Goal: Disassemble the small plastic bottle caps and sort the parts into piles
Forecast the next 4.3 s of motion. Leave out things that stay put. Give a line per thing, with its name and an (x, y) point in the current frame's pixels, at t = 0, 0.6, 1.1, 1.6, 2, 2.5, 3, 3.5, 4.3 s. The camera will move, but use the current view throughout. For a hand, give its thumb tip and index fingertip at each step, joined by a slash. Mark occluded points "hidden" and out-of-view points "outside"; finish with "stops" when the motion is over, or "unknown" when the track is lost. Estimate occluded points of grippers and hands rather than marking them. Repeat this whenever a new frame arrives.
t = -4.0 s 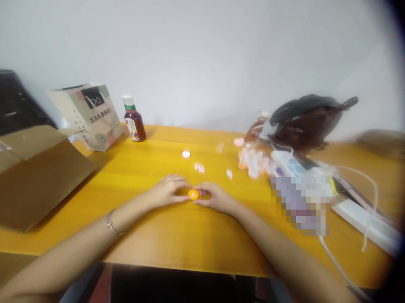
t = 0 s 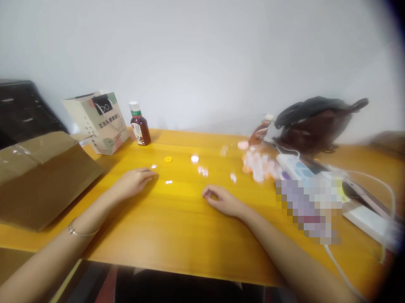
white round plastic cap: hidden hidden hidden (241, 172) (195, 198) (195, 199) (200, 200) (200, 204) (199, 204)
left hand: (153, 178)/(158, 176) (152, 183)/(154, 185) (153, 179)/(155, 177) (164, 189)/(171, 184) (185, 210)/(188, 193) (199, 208)/(193, 201) (203, 212)/(195, 203) (199, 216)/(195, 206) (199, 215)/(198, 206)

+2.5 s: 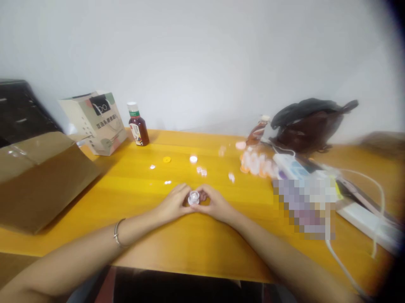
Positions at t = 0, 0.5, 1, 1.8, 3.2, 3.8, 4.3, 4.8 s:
left hand: (198, 207)/(192, 200) (202, 211)/(194, 203) (198, 215)/(194, 206) (198, 215)/(197, 205) (201, 213)/(194, 205) (201, 216)/(197, 201) (200, 203)/(199, 193) (199, 199)/(196, 188)
right hand: (193, 206)/(196, 197) (191, 205)/(206, 204) (195, 206)/(199, 207) (199, 207)/(199, 186) (195, 206)/(202, 195) (197, 213)/(199, 203) (198, 208)/(201, 203) (197, 206)/(198, 191)

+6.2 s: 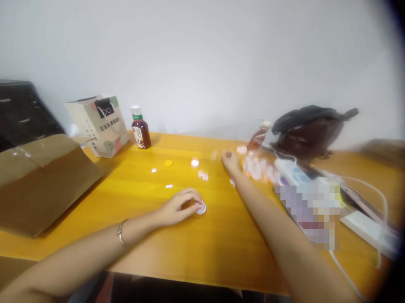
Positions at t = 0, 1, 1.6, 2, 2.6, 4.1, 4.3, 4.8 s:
white round plastic cap: (201, 208) (201, 208) (200, 207) (200, 208) (200, 223) stops
white plastic inner insert: hidden hidden (200, 205) (199, 198) (196, 197) (199, 187) (200, 192) (200, 194)
left hand: (199, 206)/(204, 204) (199, 208)/(201, 199) (202, 210)/(203, 206) (199, 202)/(203, 199) (201, 202)/(197, 196) (199, 192)/(202, 186) (199, 194)/(203, 190) (199, 194)/(200, 194)
right hand: (222, 155)/(224, 155) (214, 184)/(211, 178) (198, 214)/(204, 212) (198, 216)/(200, 211) (199, 238)/(199, 218) (201, 187)/(199, 187) (200, 189)/(197, 192) (201, 192)/(198, 199)

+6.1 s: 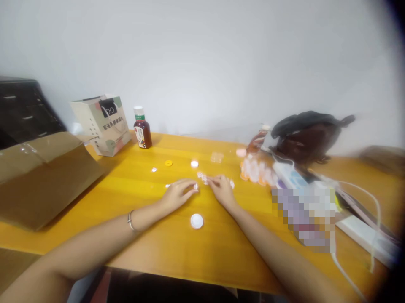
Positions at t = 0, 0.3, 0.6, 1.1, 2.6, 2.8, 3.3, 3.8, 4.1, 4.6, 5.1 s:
left hand: (196, 190)/(198, 184) (197, 192)/(199, 185) (196, 191)/(201, 185) (196, 191)/(200, 180) (196, 190)/(193, 197) stops
right hand: (209, 179)/(205, 178) (207, 180)/(205, 178) (208, 180)/(204, 180) (199, 192)/(195, 185) (202, 188)/(204, 196) (201, 188)/(204, 198) (200, 188)/(203, 199) (202, 187)/(202, 198) (203, 185)/(202, 197) (200, 189)/(203, 199) (203, 188)/(205, 196)

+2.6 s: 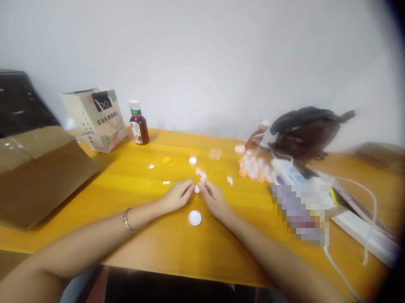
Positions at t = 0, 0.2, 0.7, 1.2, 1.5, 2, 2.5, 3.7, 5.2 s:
white plastic inner insert: (197, 189) (196, 189) (196, 187) (196, 188) (197, 187) (197, 187) (196, 186) (196, 187) (238, 181)
tiny white plastic clip: hidden hidden hidden hidden hidden hidden (201, 185) (208, 179) (208, 182)
left hand: (194, 187)/(191, 194) (193, 187)/(189, 194) (193, 187)/(190, 194) (194, 187)/(192, 197) (194, 184)/(192, 194) (195, 186)/(192, 195) (194, 186)/(192, 194) (196, 186)/(195, 194) (196, 225)/(198, 206)
right hand: (200, 184)/(202, 193) (200, 185)/(202, 194) (199, 185)/(201, 195) (200, 184)/(200, 195) (202, 181)/(200, 194) (199, 186)/(201, 196) (202, 185)/(203, 193) (212, 179)/(205, 175) (239, 178)/(242, 185)

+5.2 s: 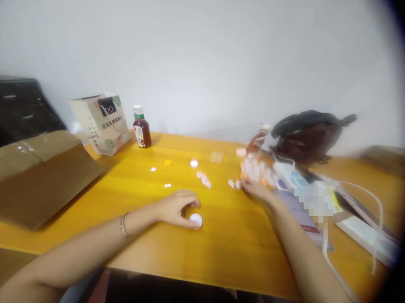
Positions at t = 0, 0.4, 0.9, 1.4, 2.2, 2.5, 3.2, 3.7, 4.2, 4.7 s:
white round plastic cap: (196, 221) (196, 219) (197, 215) (198, 211) (202, 165) stops
left hand: (197, 228)/(199, 209) (196, 235)/(197, 216) (198, 230)/(197, 211) (200, 224)/(196, 209) (200, 224)/(199, 209) (200, 224)/(199, 209) (199, 224)/(199, 209) (196, 221)/(197, 207) (201, 212)/(195, 212) (198, 211)/(195, 212)
right hand: (240, 182)/(243, 188) (240, 181)/(244, 188) (203, 223)/(204, 207) (199, 219)/(200, 213) (201, 167)/(204, 168) (200, 166)/(203, 165) (201, 226)/(201, 207) (201, 221)/(197, 207) (201, 217)/(200, 210) (201, 216)/(200, 210)

